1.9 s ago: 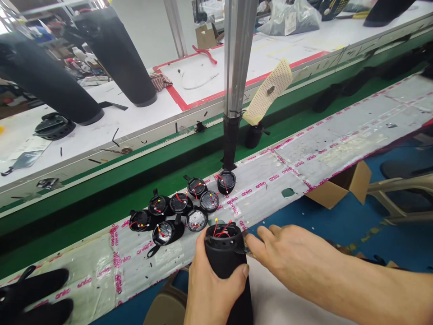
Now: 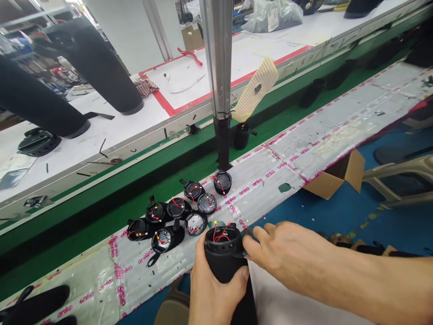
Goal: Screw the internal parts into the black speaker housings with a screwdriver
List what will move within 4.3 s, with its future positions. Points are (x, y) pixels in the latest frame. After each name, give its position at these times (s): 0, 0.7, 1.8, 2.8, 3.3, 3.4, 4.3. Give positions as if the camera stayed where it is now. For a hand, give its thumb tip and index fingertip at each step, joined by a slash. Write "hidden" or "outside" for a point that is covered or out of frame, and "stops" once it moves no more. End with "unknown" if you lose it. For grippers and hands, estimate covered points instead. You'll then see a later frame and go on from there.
black speaker housing: (229, 275) (228, 272) (233, 279) (232, 277) (231, 282) (232, 282) (236, 282)
yellow and black utility knife: (248, 255) (248, 245) (251, 258) (250, 251) (249, 244) (249, 248) (250, 252)
left hand: (239, 264)/(213, 231) (235, 255)/(212, 231) (244, 261)/(218, 231) (230, 254)/(215, 228) (219, 249)/(215, 227) unknown
right hand: (272, 252)/(258, 255) (244, 248)/(250, 247) (265, 253)/(260, 258) (248, 253)/(253, 253) (246, 247)/(251, 246) (247, 249)/(252, 248) (271, 249)/(263, 257)

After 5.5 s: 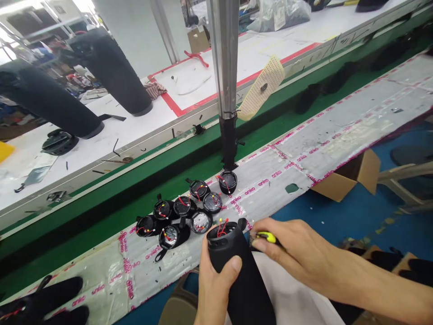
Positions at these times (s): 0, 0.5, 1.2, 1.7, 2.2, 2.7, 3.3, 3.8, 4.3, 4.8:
black speaker housing: (242, 275) (245, 275) (242, 279) (237, 285) (239, 282) (237, 275) stops
yellow and black utility knife: (268, 237) (265, 238) (270, 231) (255, 255) (254, 255) (257, 248) (250, 251) (252, 251) (257, 244) (253, 248)
left hand: (238, 254)/(220, 225) (251, 270)/(230, 222) (232, 261)/(226, 222) (238, 263)/(224, 226) (246, 261)/(223, 228) (240, 252)/(222, 223) (244, 256)/(219, 223) (245, 258)/(220, 225) (240, 255)/(219, 224) (241, 253)/(218, 224)
right hand: (258, 241)/(254, 240) (250, 245)/(244, 232) (257, 236)/(250, 221) (261, 250)/(258, 254) (279, 254)/(266, 259) (252, 249)/(256, 248) (272, 247)/(260, 252) (272, 248)/(261, 253) (251, 246)/(255, 244) (251, 247)/(258, 249)

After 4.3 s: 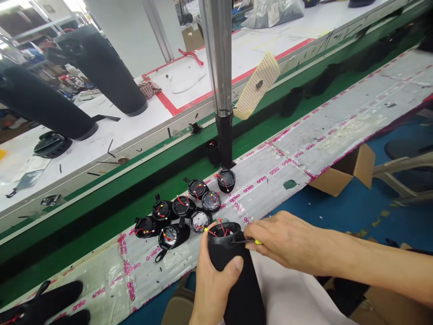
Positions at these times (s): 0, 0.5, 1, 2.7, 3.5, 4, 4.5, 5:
black speaker housing: (238, 275) (236, 276) (236, 276) (238, 275) (233, 270) (220, 256) (229, 263) (228, 263)
yellow and black utility knife: (256, 242) (252, 246) (250, 249) (253, 251) (244, 251) (237, 250) (241, 251) (240, 252)
left hand: (239, 253)/(217, 223) (240, 251)/(217, 223) (241, 249)/(216, 222) (224, 247)/(220, 226) (222, 246)/(203, 225) (220, 242)/(190, 227) (219, 243)/(197, 226) (222, 243)/(196, 227)
right hand: (250, 244)/(254, 242) (250, 245)/(257, 246) (276, 247)/(261, 250) (249, 252)/(255, 256) (246, 252)/(250, 259) (243, 256)/(244, 261) (239, 251)/(244, 256) (238, 253)/(245, 258)

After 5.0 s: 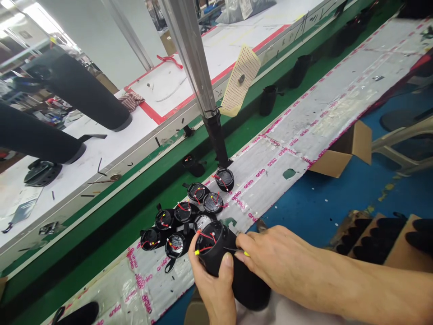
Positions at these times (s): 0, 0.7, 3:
black speaker housing: (234, 267) (222, 265) (204, 243)
yellow and black utility knife: (245, 254) (235, 253) (134, 129)
left hand: (224, 248)/(198, 234) (217, 249)/(189, 236) (187, 237)/(192, 221)
right hand: (242, 255)/(250, 259) (247, 258)/(247, 264) (209, 265)/(184, 226)

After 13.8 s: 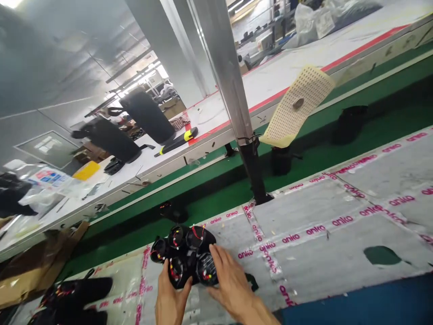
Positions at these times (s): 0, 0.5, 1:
black speaker housing: (208, 269) outside hidden

